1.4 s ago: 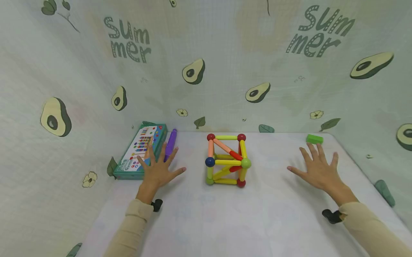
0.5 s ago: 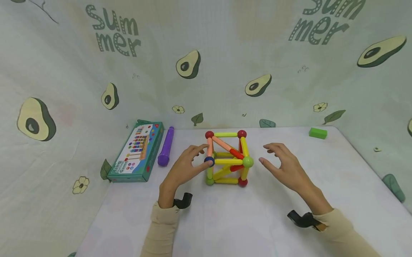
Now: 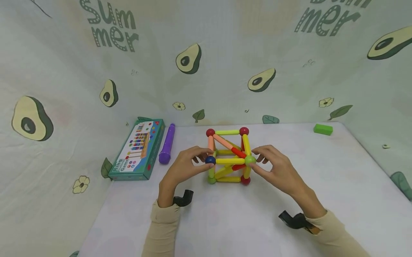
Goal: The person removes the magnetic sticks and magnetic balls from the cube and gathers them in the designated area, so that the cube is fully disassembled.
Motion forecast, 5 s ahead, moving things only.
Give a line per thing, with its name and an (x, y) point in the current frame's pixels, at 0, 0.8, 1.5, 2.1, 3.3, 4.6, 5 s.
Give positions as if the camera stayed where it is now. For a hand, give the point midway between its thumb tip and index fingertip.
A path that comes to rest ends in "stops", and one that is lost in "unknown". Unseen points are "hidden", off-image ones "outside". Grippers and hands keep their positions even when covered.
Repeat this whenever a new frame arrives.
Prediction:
light green magnetic ball: (250, 161) (252, 160) (258, 160) (252, 164) (255, 164) (291, 155) (293, 160)
short red magnetic stick: (238, 152) (238, 152) (245, 154) (240, 156) (245, 156) (278, 144) (280, 158)
short red magnetic stick: (239, 167) (239, 167) (247, 169) (240, 173) (246, 175) (272, 154) (277, 165)
right hand: (253, 163) (251, 163) (256, 159) (248, 166) (250, 166) (277, 154) (283, 164)

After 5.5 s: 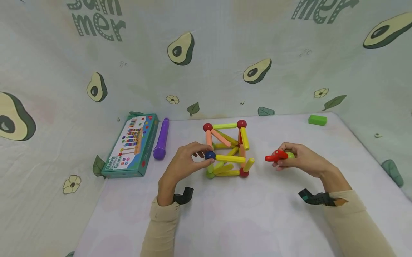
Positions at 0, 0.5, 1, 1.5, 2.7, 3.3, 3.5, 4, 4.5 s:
light green magnetic ball: (290, 156) (292, 162) (289, 169) (287, 176) (302, 155) (275, 137) (268, 129) (255, 124) (253, 124)
short red magnetic stick: (281, 154) (282, 159) (279, 166) stops
short red magnetic stick: (272, 158) (276, 162) (272, 172) (268, 183) (280, 170) stops
right hand: (280, 160) (282, 164) (283, 168) (275, 182) (299, 158) (276, 139) (269, 131) (257, 124) (255, 124)

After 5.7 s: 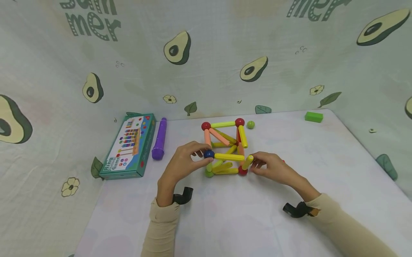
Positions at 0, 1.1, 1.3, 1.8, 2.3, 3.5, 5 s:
long yellow magnetic stick: (247, 163) (257, 146) (265, 139) (258, 135) (255, 140) hidden (254, 144)
long yellow magnetic stick: (229, 156) (229, 156) (229, 156) (229, 156) (229, 156) (229, 156) (245, 133)
right hand: (251, 169) (261, 154) (268, 146) (262, 142) (259, 143) (248, 145) (252, 137)

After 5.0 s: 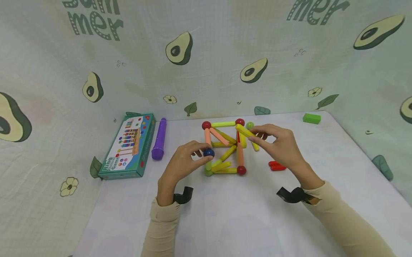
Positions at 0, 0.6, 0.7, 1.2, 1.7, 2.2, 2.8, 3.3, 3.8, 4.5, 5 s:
long yellow magnetic stick: (247, 133) (264, 128) (264, 130) (260, 139) (259, 141) (260, 144) hidden hidden (260, 143) stops
long yellow magnetic stick: (243, 140) (243, 140) (243, 140) (243, 140) (243, 140) (243, 140) (242, 136) (242, 141) (260, 133) (267, 141) (265, 144)
right hand: (253, 136) (269, 131) (269, 133) (264, 141) (261, 142) (262, 141) (244, 130) (243, 135) (262, 131) (268, 137) (266, 140)

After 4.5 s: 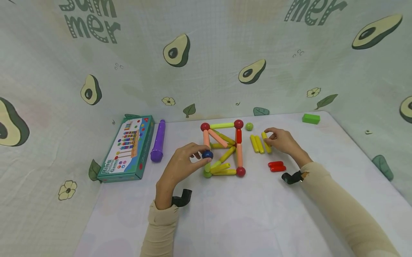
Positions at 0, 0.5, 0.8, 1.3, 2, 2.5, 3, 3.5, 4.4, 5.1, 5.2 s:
long yellow magnetic stick: (221, 168) (221, 168) (221, 168) (221, 168) (221, 168) (221, 168) (219, 170) (219, 178) (262, 148) (269, 140) (269, 140)
right hand: (267, 137) (266, 141) (265, 141) (266, 143) (264, 142) (250, 143) (217, 173) (214, 181) (264, 149) (272, 138) (272, 139)

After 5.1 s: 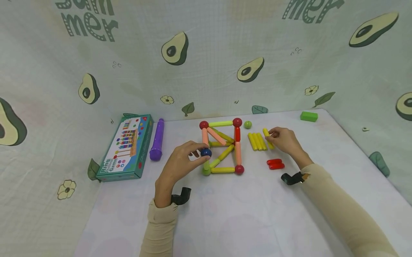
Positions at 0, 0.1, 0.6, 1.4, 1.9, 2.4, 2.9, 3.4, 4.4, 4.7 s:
long peach magnetic stick: (216, 136) (216, 136) (216, 136) (216, 136) (216, 135) (219, 144) (240, 140) (267, 130) (271, 138) (270, 139)
right hand: (271, 136) (271, 137) (269, 139) (243, 151) (223, 141) (222, 146) (248, 143) (276, 132) (278, 142) (277, 145)

